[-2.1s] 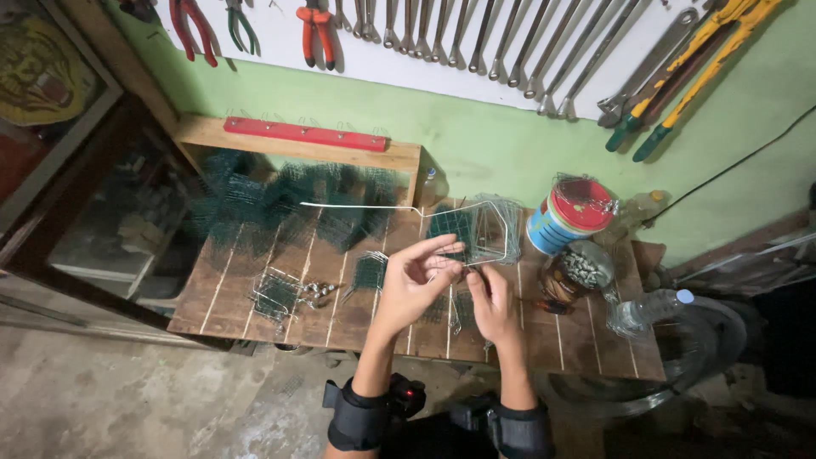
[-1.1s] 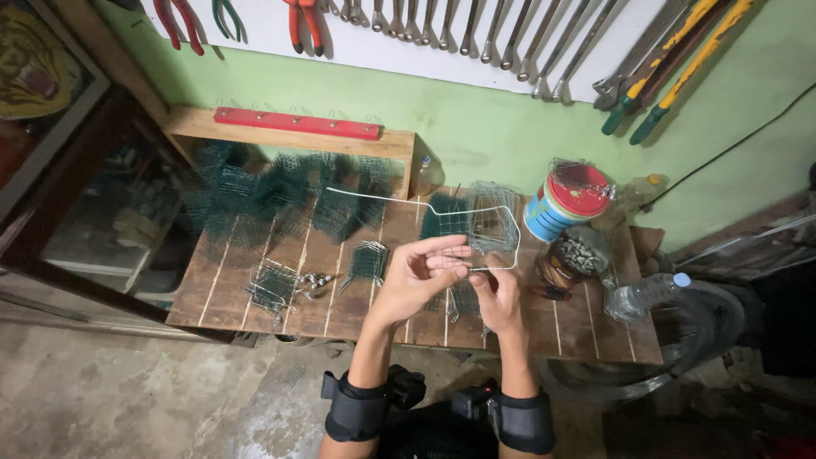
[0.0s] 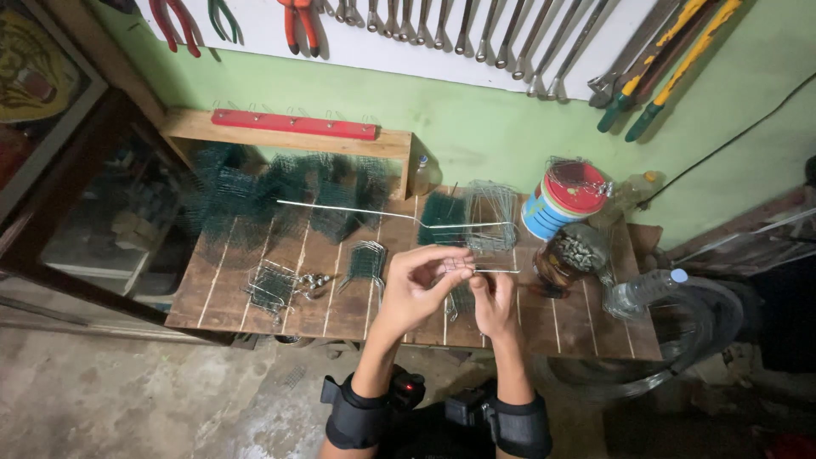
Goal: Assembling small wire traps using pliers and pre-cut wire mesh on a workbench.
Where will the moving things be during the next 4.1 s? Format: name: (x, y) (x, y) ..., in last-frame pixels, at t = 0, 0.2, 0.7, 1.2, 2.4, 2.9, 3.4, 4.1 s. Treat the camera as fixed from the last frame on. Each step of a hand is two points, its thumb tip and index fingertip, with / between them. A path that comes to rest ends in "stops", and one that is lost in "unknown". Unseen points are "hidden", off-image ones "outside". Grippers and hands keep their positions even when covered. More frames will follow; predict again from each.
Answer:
bent wire frame with green mesh panel: (459, 246) (462, 249) (459, 249) (469, 269) (494, 244) (493, 243) (486, 242) (469, 231)
red-handled needle-nose pliers: (487, 283) (488, 286) (485, 285) (484, 288) (517, 267) (509, 281) (502, 284) (508, 270)
left hand: (464, 273)/(465, 251) (466, 276)/(468, 253) (465, 271)/(467, 254) (464, 280)/(472, 270) (474, 278)/(486, 246) (473, 280)/(483, 245) (474, 280)/(479, 249) (462, 266)/(467, 243)
right hand: (474, 278)/(467, 267) (476, 283)/(465, 265) (477, 278)/(466, 267) (479, 279)/(472, 278) (482, 284)/(496, 259) (480, 280)/(495, 269) (479, 276)/(487, 269) (495, 270)/(493, 260)

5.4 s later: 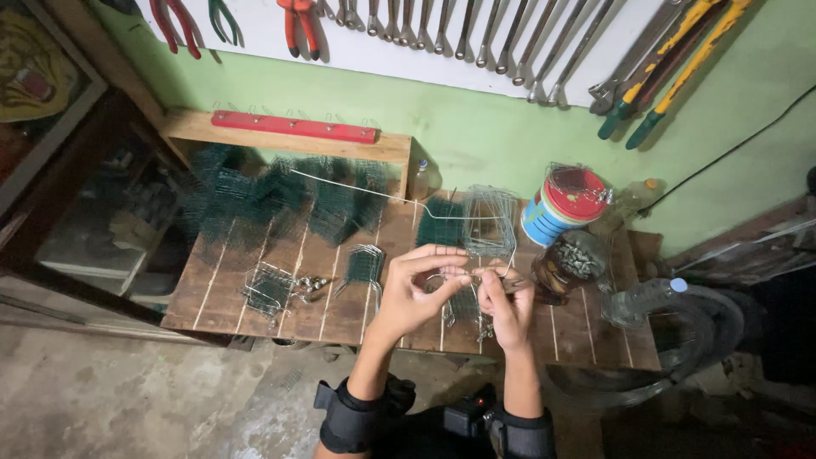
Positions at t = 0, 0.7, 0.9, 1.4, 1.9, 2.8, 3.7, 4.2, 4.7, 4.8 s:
bent wire frame with green mesh panel: (467, 241) (445, 250) (449, 261) (455, 273) (449, 273) (458, 273) (435, 228) (440, 234) stops
red-handled needle-nose pliers: (507, 288) (507, 286) (506, 289) (509, 293) (503, 290) (508, 286) (486, 282) (499, 281) stops
left hand: (465, 281)/(465, 260) (415, 244)/(411, 221) (429, 254)/(427, 235) (427, 263)/(423, 237) (422, 266)/(418, 242) (434, 300)/(448, 258) (419, 255)/(409, 222) (433, 270)/(426, 231) (434, 274)/(424, 238) (433, 272)/(422, 240)
right hand: (488, 273)/(476, 279) (485, 271)/(480, 270) (482, 275)/(481, 277) (487, 278)/(481, 288) (485, 274)/(482, 290) (485, 273)/(484, 261) (460, 271)/(468, 241) (481, 267)/(470, 252) stops

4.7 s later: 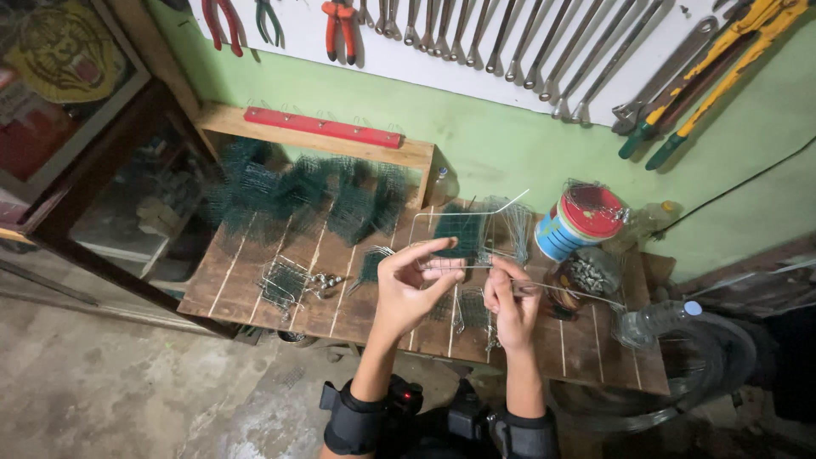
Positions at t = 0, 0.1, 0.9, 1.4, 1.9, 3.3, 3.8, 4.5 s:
bent wire frame with green mesh panel: (462, 240) (461, 241) (452, 231) (449, 230) (435, 227) (433, 226) (435, 227) (442, 231)
red-handled needle-nose pliers: (515, 291) (515, 290) (476, 300) (471, 296) (481, 284) (462, 292) stops
left hand: (456, 275)/(450, 239) (455, 273)/(447, 241) (457, 260)/(455, 225) (452, 261)/(448, 230) (441, 255)/(435, 226) (443, 255)/(431, 225) (443, 257)/(434, 229) (442, 260)/(443, 240)
right hand: (498, 276)/(492, 259) (498, 278)/(492, 261) (486, 276)/(465, 275) (469, 283)/(459, 283) (463, 283)/(465, 256) (448, 299)/(445, 265) stops

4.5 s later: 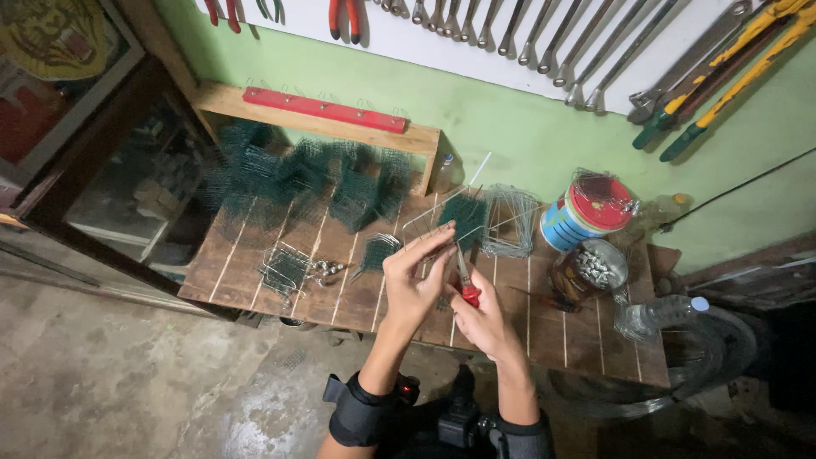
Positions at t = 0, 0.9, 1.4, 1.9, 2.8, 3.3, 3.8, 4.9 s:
bent wire frame with green mesh panel: (449, 221) (448, 221) (477, 232) (464, 222) (472, 227) (467, 226) (485, 240) (475, 228)
red-handled needle-nose pliers: (469, 288) (480, 281) (506, 273) (488, 271) (477, 269) (506, 280) (511, 283) (503, 282)
left hand: (448, 250)/(450, 230) (453, 252)/(449, 220) (466, 262)/(470, 224) (464, 256)/(457, 219) (459, 254)/(466, 239) (461, 255)/(458, 215) (472, 258)/(474, 225) (476, 258)/(470, 226)
right hand: (448, 291)/(449, 259) (464, 283)/(464, 267) (487, 269)/(495, 254) (481, 265)/(486, 263) (477, 267)/(466, 270) (482, 272)/(498, 253) (487, 275)/(503, 258) (491, 269)/(496, 267)

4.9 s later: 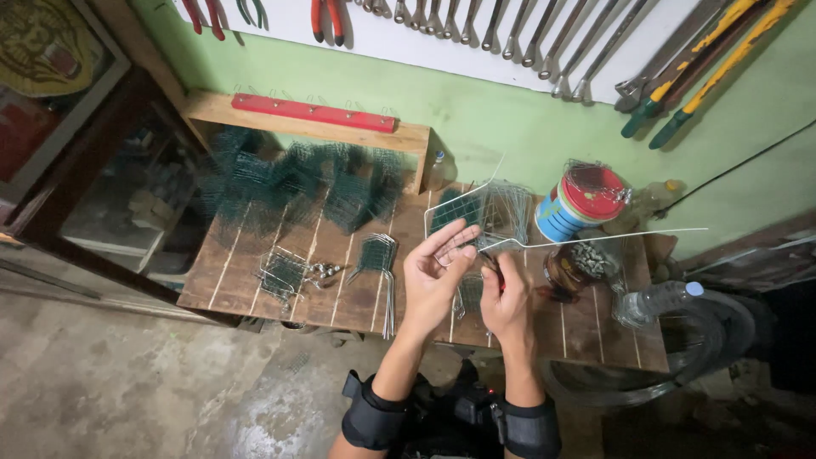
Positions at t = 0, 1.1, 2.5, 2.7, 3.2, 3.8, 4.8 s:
bent wire frame with green mesh panel: (467, 223) (468, 230) (468, 236) (468, 244) (470, 258) (444, 227) (480, 238)
red-handled needle-nose pliers: (497, 275) (501, 281) (495, 278) (491, 279) (485, 282) (481, 281) (547, 279)
left hand: (468, 253)/(461, 221) (469, 262)/(470, 235) (474, 263)/(474, 251) (467, 267)/(474, 262) (469, 280)/(474, 276) (455, 258)/(443, 226) (489, 270)/(481, 236)
right hand: (485, 264)/(489, 261) (485, 272)/(492, 256) (486, 273)/(490, 278) (484, 275)/(484, 282) (481, 284)/(479, 267) (467, 276)/(466, 276) (536, 268)/(524, 258)

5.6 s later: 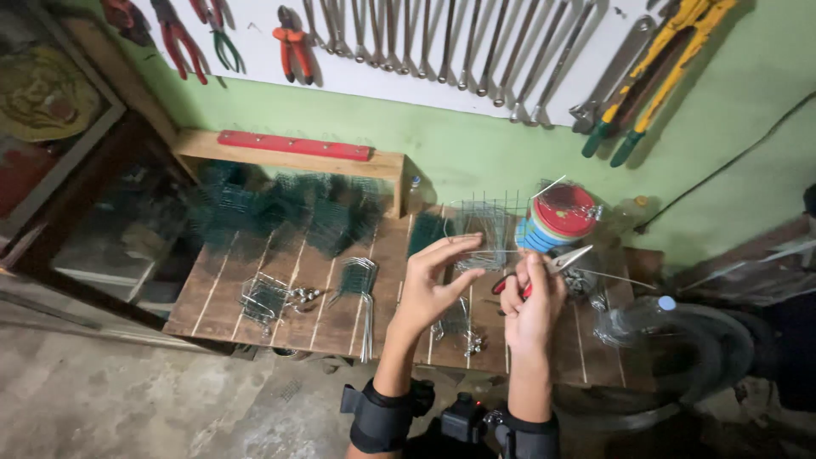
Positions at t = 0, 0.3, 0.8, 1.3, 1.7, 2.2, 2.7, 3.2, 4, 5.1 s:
bent wire frame with green mesh panel: (491, 232) (483, 235) (480, 234) (474, 234) (476, 234) (469, 237) (471, 237) (488, 235) (499, 235) (485, 238)
red-handled needle-nose pliers: (538, 274) (536, 285) (539, 282) (529, 282) (531, 281) (529, 280) (531, 279) (549, 278) (559, 276) (545, 279)
left hand: (481, 273)/(480, 240) (482, 272)/(480, 247) (480, 266)/(477, 248) (472, 260)/(469, 250) (473, 269)/(469, 245) (468, 263)/(464, 249) (472, 265)/(467, 251) (489, 283)/(482, 239) (492, 266)/(491, 245) (476, 268)/(474, 247)
right hand: (535, 255)/(521, 256) (533, 265)/(521, 267) (531, 268)/(518, 261) (522, 264)/(509, 259) (525, 264)/(511, 259) (521, 266)/(507, 259) (524, 265)/(510, 262) (543, 261)/(528, 260) (553, 262)/(539, 256) (538, 268)/(522, 266)

